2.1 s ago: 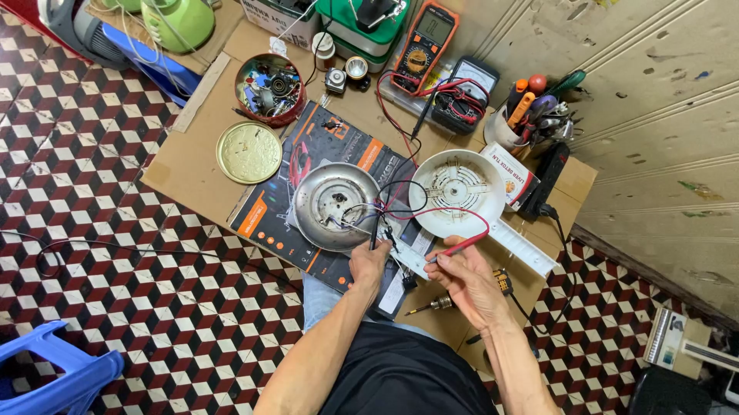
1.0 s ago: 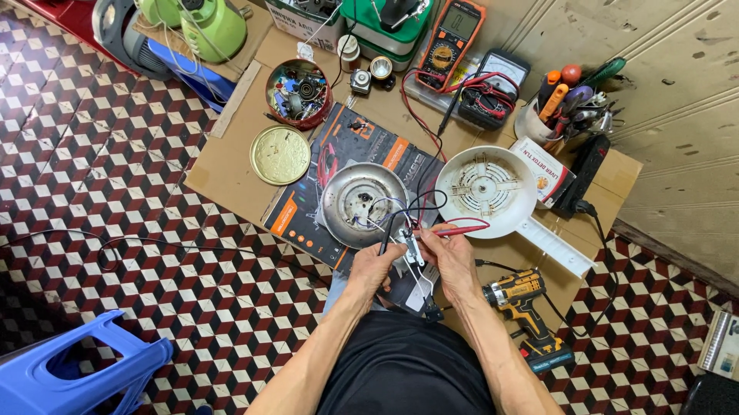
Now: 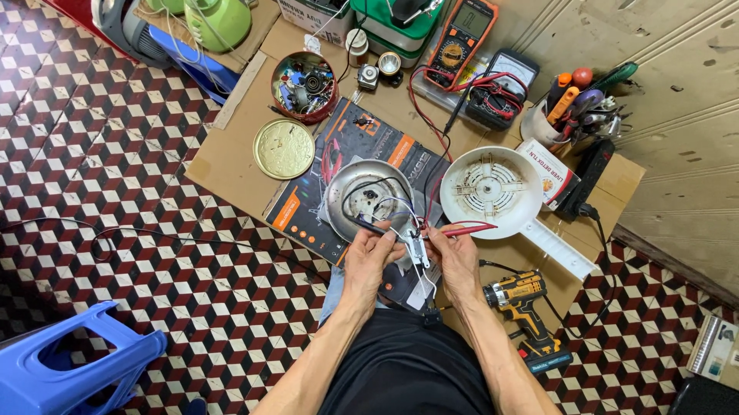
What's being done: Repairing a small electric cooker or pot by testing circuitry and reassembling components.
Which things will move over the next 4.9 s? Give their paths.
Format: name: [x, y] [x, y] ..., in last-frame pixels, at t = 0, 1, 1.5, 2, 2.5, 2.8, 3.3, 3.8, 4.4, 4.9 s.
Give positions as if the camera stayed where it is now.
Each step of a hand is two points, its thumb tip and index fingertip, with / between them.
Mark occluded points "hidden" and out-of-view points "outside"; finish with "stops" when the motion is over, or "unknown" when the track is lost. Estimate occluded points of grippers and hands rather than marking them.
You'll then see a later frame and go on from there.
black multimeter probe: [368, 226] [371, 240] [372, 240] [371, 235] [369, 229] [370, 229] [370, 229] [369, 228] [369, 231] [361, 234]

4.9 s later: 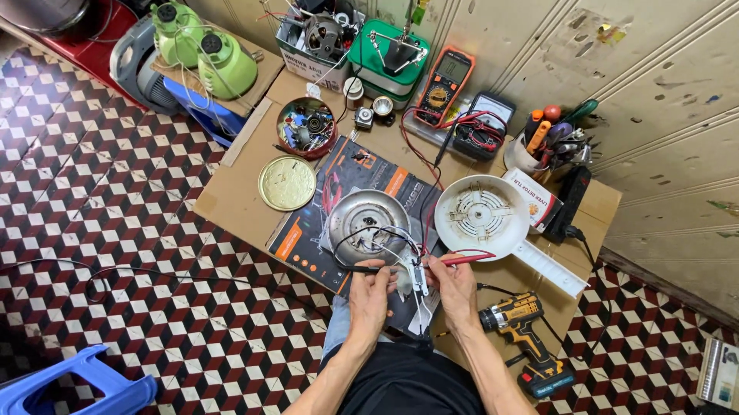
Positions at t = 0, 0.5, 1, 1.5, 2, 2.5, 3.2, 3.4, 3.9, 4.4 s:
red multimeter probe: [464, 259] [471, 257] [468, 263] [459, 257] [453, 253] [454, 254] [459, 248] [479, 239] [474, 245] [474, 245]
black multimeter probe: [363, 269] [363, 186] [473, 189] [477, 234] stops
left hand: [384, 269]/[382, 263] [363, 194]/[360, 177] [470, 188]/[469, 182] [368, 202]/[360, 177] [360, 219]/[347, 194] [357, 214]/[348, 197] [413, 284]/[416, 282] [412, 284]/[416, 282] [414, 282]/[417, 281] [411, 278]/[412, 274]
right hand: [433, 259]/[436, 260] [441, 259]/[441, 260] [438, 266]/[442, 264] [431, 259]/[434, 259] [428, 258]/[431, 258] [429, 258]/[431, 259] [431, 251]/[434, 251] [457, 238]/[453, 243] [446, 285]/[436, 288] [429, 285]/[433, 275]

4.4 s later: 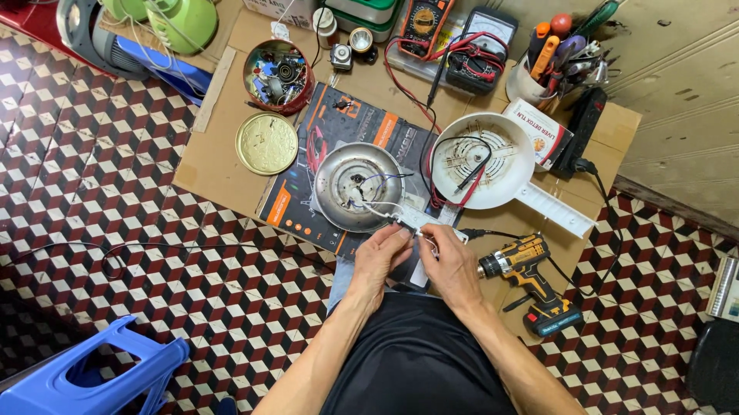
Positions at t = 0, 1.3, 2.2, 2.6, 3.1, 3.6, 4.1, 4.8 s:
white switch assembly with wires and socket: [409, 227] [396, 233] [392, 232] [392, 233] [391, 231] [390, 232] stops
left hand: [403, 233]/[404, 227] [393, 236]/[398, 229] [387, 233]/[398, 235] [383, 230]/[396, 238] [384, 231]/[394, 235] [383, 235]/[392, 236] stops
right hand: [421, 240]/[425, 228] [397, 252]/[405, 233] [393, 252]/[405, 239] [395, 253]/[405, 239] [395, 252]/[403, 236] [393, 253]/[401, 236] [394, 255]/[399, 241] [391, 256]/[397, 244]

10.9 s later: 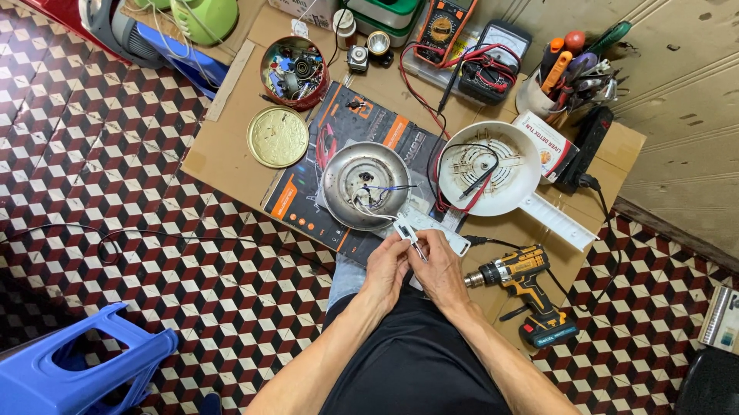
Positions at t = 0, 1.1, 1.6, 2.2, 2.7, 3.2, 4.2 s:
white switch assembly with wires and socket: [406, 231] [414, 211] [432, 202] [433, 205] [433, 210] stops
left hand: [406, 241]/[410, 231] [419, 215]/[419, 215] [436, 253]/[438, 249] [463, 259]/[465, 251] [464, 261]/[466, 255] [463, 273]/[461, 266] [424, 271]/[429, 280]
right hand: [409, 248]/[418, 236] [452, 267]/[453, 250] [481, 247]/[465, 252] [482, 256]/[461, 256] [484, 258]/[462, 261] [473, 264]/[464, 263] [461, 279]/[471, 265]

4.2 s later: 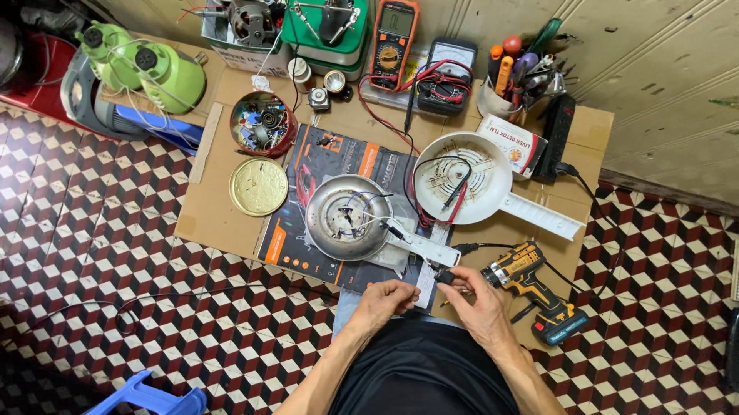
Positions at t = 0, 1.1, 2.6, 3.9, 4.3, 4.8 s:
white plastic cooker housing: [462, 178] [462, 178] [453, 184] [492, 169] [450, 171] [436, 161]
left hand: [409, 287]/[417, 295] [365, 274]/[364, 292] [442, 208]/[431, 192] [410, 148]/[437, 165] [381, 136]/[427, 144] [371, 138]/[413, 140]
right hand: [443, 290]/[451, 273] [429, 302]/[438, 288] [513, 236]/[517, 229] [466, 268]/[485, 265] [437, 282]/[467, 273] [432, 271]/[470, 250]

